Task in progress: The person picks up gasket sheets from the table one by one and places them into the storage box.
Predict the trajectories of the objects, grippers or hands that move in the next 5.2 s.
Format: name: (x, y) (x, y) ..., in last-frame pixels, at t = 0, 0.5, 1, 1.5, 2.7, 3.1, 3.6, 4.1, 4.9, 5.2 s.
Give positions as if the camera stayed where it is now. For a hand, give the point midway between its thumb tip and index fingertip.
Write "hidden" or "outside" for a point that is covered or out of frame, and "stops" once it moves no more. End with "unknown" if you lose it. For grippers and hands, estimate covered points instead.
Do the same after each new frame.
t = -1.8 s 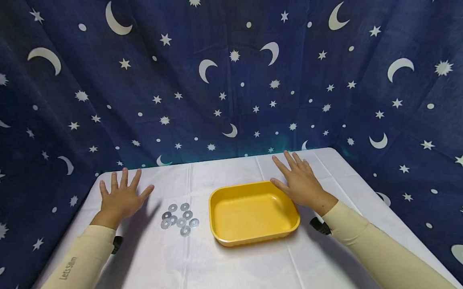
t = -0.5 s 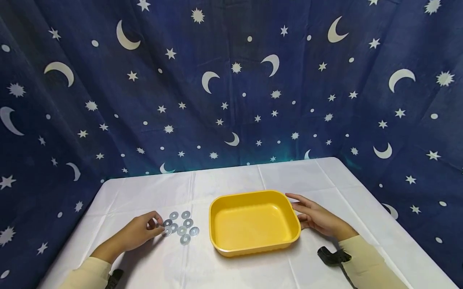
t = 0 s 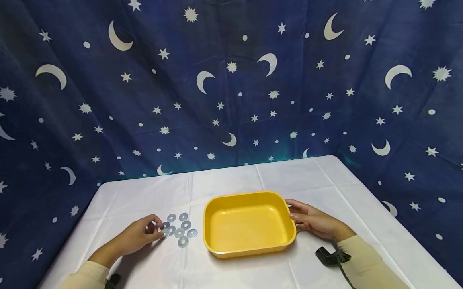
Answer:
silver metal washer: (164, 234) (164, 233) (165, 231) (165, 232) (164, 232) (171, 220) (187, 212) (207, 209) (229, 218) (233, 225)
left hand: (163, 232) (165, 233) (165, 236) (165, 236) (165, 233) (171, 221) (187, 213) (207, 210) (228, 219) (234, 224)

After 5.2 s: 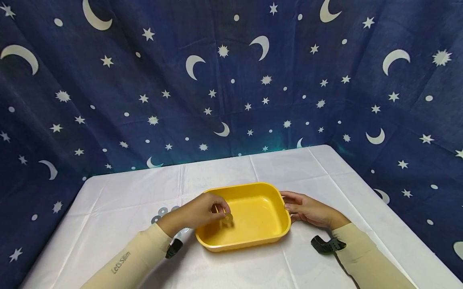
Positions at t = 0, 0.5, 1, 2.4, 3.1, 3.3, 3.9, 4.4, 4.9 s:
silver metal washer: (227, 218) (229, 228) (227, 233) stops
left hand: (228, 218) (231, 227) (229, 231) (198, 206) (172, 207) (167, 209) (158, 218) stops

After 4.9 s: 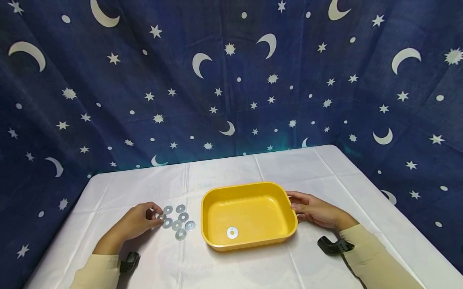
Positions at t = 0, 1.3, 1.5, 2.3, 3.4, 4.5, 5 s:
silver metal washer: (161, 217) (161, 218) (161, 218) (182, 206) (217, 204) (228, 219) (228, 222)
left hand: (162, 220) (161, 221) (161, 218) (182, 206) (218, 206) (230, 219) (229, 220)

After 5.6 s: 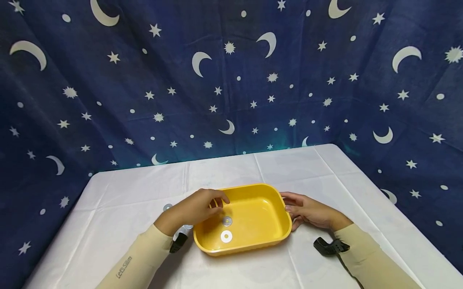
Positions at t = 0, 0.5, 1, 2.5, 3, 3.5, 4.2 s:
left hand: (226, 209) (220, 207) (211, 203) (171, 208) (167, 210) stops

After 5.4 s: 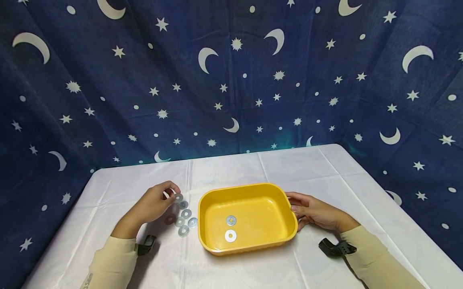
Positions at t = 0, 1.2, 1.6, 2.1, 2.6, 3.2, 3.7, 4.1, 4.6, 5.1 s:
silver metal washer: (178, 197) (198, 199) (209, 208) (211, 213) (213, 221) (213, 224) stops
left hand: (178, 196) (198, 199) (209, 208) (211, 212) (214, 220) (217, 223) (215, 210) (196, 204) (183, 219) (175, 219)

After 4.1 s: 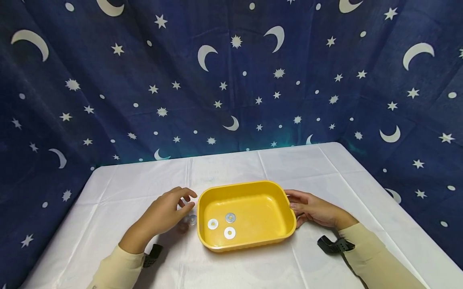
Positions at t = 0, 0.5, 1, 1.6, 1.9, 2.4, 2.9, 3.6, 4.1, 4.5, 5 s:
silver metal washer: hidden hidden (171, 215) (172, 214) (171, 216) (170, 215) (173, 216) (184, 212) (211, 206) (235, 208) (240, 210)
left hand: (196, 202) (183, 216) (175, 216) (171, 217) (170, 219) (170, 219) (172, 218) (183, 212) (211, 206) (237, 209) (242, 209)

